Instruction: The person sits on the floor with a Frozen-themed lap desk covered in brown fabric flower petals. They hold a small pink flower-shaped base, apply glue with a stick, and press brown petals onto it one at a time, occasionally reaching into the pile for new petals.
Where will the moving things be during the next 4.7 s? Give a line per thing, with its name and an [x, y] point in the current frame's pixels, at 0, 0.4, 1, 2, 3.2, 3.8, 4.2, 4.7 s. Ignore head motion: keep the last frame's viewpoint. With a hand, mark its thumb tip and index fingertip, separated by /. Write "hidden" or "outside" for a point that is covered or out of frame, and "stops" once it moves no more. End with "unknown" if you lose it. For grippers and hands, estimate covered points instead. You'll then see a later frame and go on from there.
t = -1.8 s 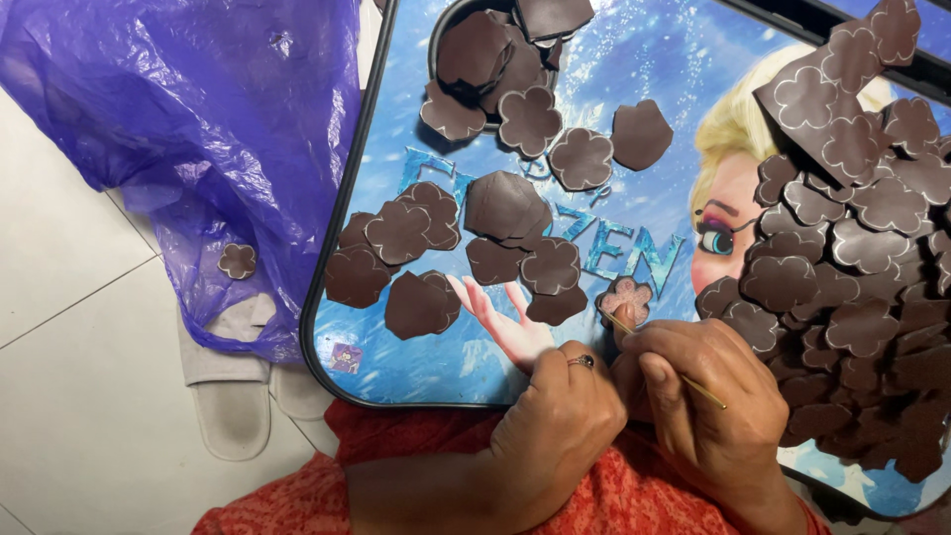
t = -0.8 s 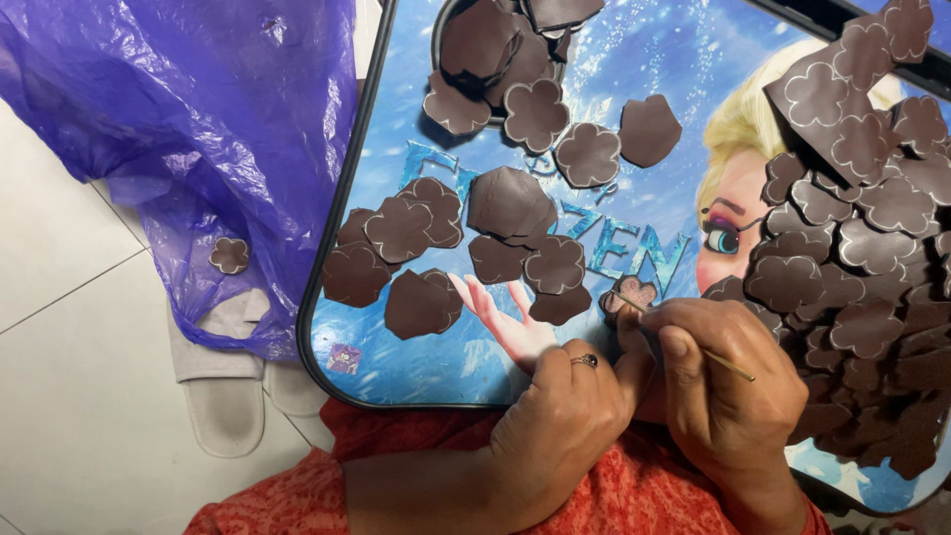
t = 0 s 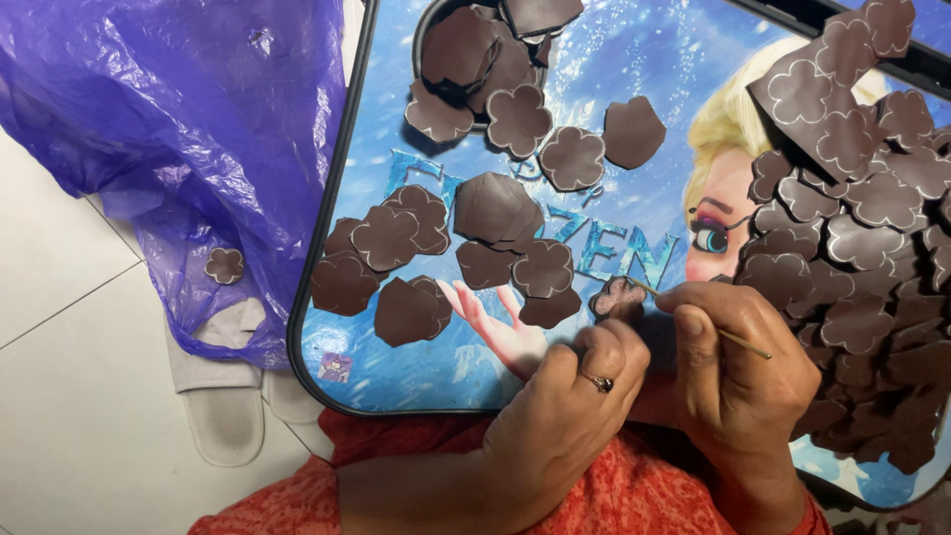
thin gold stick: [700, 320] [699, 319] [705, 325] [702, 355] [689, 368] [673, 376] [668, 370] [670, 369]
pink flower-shaped template: [618, 297] [620, 296] [616, 298] [617, 303] [631, 309] stops
brown fabric petal piece: [614, 302] [609, 302] [606, 304] [606, 307] [631, 313] stops
left hand: [603, 366]/[597, 324] [609, 363]/[609, 309] [604, 357]/[606, 312] [589, 360]/[618, 296] [618, 327]/[630, 296] [605, 328]/[631, 300] [611, 327]/[629, 304] [600, 322]/[629, 302]
right hand: [683, 297]/[678, 296] [687, 302]/[681, 301] [696, 304]/[686, 311] [684, 334]/[682, 340] [671, 345]/[667, 350] [655, 355]/[653, 357] [648, 347]/[645, 351] [642, 342]/[639, 342]

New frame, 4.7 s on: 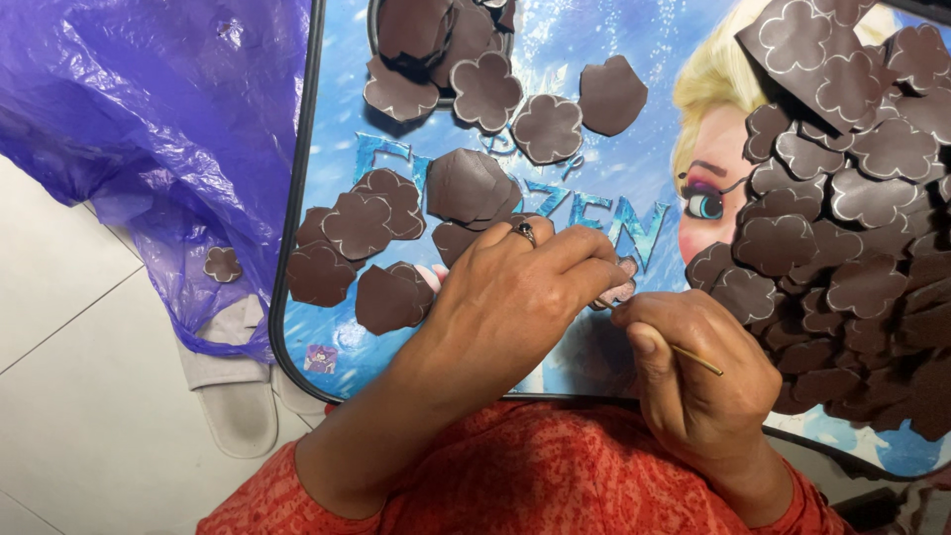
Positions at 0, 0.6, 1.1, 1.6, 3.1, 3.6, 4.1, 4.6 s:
thin gold stick: [664, 340] [665, 351] [680, 339] [762, 360] [783, 356] outside outside [661, 369]
brown fabric petal piece: [620, 288] [620, 287] [620, 282] [626, 281] [579, 260] hidden hidden hidden
left hand: [590, 296]/[620, 273] [595, 301]/[622, 277] [596, 304]/[622, 280] [613, 307]/[628, 276] [561, 267]/[562, 234] [557, 279]/[573, 261] [557, 285]/[576, 266] [592, 322]/[607, 307]
right hand: [633, 314]/[632, 314] [644, 334]/[643, 332] [664, 320]/[659, 322] [778, 350]/[741, 354] [732, 315]/[730, 284] outside outside [630, 326]/[658, 295]

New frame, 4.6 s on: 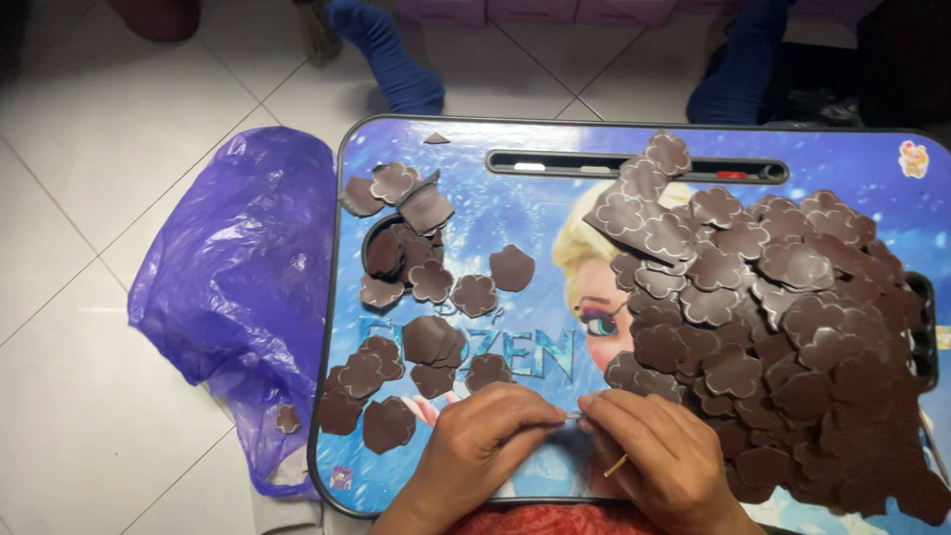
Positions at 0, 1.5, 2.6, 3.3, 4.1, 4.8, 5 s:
thin gold stick: [614, 467] [659, 419] [607, 430] [610, 426] [653, 452] [611, 452] [614, 451]
pink flower-shaped template: hidden [583, 392] [562, 400] stops
left hand: [550, 431]/[554, 416] [556, 424]/[543, 371] [539, 413]/[537, 393] [541, 412]/[540, 395] [548, 418]/[552, 385] [546, 417]/[548, 388] [555, 421]/[547, 390]
right hand: [587, 432]/[591, 401] [606, 398]/[610, 374] [585, 408]/[580, 380] [582, 404]/[578, 377] [612, 419]/[619, 393] [588, 424]/[594, 397] [587, 425]/[595, 398]

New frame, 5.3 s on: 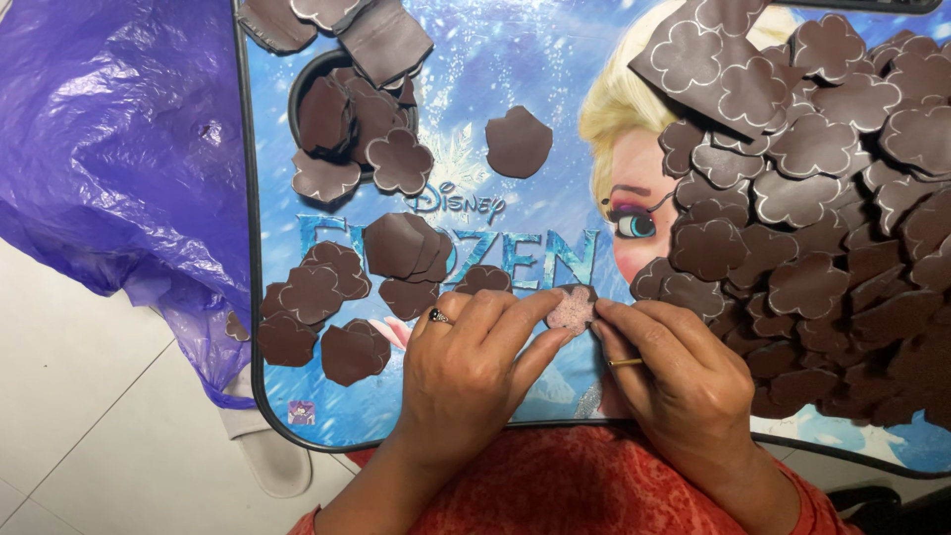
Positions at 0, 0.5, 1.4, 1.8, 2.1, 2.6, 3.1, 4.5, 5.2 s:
thin gold stick: [627, 361] [628, 360] [741, 366] [683, 320] [650, 294] [637, 297] [628, 307] [647, 356] [629, 348]
pink flower-shaped template: [572, 309] [574, 310] [647, 313] [599, 312] [582, 305] [581, 308] stops
left hand: [566, 331]/[553, 298] [567, 334]/[551, 294] [567, 345]/[586, 290] [553, 334]/[551, 294] [561, 333]/[550, 301] [560, 334]/[548, 294] [556, 335]/[547, 291] [565, 331]/[551, 302] [564, 341]/[549, 299]
right hand: [599, 329]/[611, 303] [596, 332]/[611, 311] [682, 331]/[693, 312] [635, 312]/[637, 292] [615, 300]/[604, 276] [609, 303]/[596, 273] [597, 304]/[590, 273] [612, 342]/[623, 299] [593, 340]/[609, 292]

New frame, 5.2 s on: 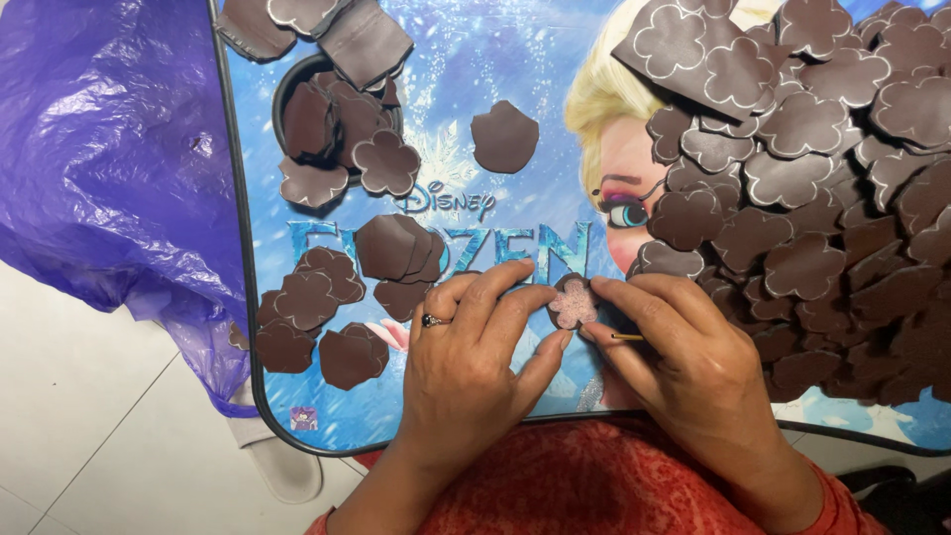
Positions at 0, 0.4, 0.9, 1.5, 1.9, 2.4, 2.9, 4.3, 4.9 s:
thin gold stick: [629, 337] [631, 335] [635, 337] [633, 337] [728, 341] [638, 320] [633, 320] [646, 337] [640, 333]
pink flower-shaped template: [572, 303] [572, 302] [573, 302] [573, 302] [579, 302] [577, 302] [576, 303] [598, 282] [600, 282]
brown fabric petal piece: [572, 300] [573, 300] [573, 299] [573, 299] [580, 299] [579, 298] [577, 299] [597, 283] [599, 284]
left hand: [563, 334]/[545, 293] [556, 339]/[547, 290] [557, 334]/[539, 293] [559, 328]/[541, 294] [558, 325]/[554, 290] [559, 325]/[555, 292] [562, 323]/[555, 290] [577, 366]/[578, 318] [580, 364]/[581, 312]
right hand: [592, 332]/[605, 283] [592, 333]/[605, 284] [592, 333]/[608, 284] [589, 329]/[607, 283] [655, 319]/[665, 280] [608, 318]/[612, 279] [609, 313]/[611, 281] [608, 320]/[609, 310] [618, 317]/[618, 305]

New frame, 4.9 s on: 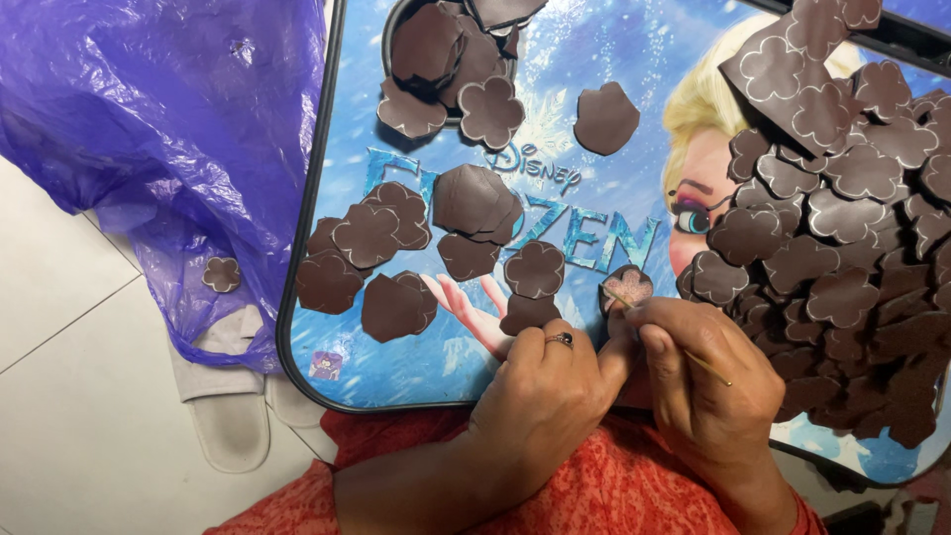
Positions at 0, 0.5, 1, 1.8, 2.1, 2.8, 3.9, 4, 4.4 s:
thin gold stick: [672, 340] [695, 324] [694, 315] [715, 326] [713, 334] [716, 342] [690, 361] [686, 362] [697, 359]
left hand: [593, 365]/[603, 316] [599, 362]/[612, 308] [602, 360]/[604, 316] [596, 346]/[627, 281] [596, 345]/[629, 283] [594, 350]/[631, 287] [601, 322]/[633, 287] stops
right hand: [652, 322]/[653, 312] [674, 303]/[667, 297] [677, 293]/[674, 288] [696, 305]/[694, 303] [692, 314]/[692, 312] [695, 316]/[694, 317] [665, 342]/[668, 339] [662, 341]/[667, 339] [674, 337]/[677, 339]

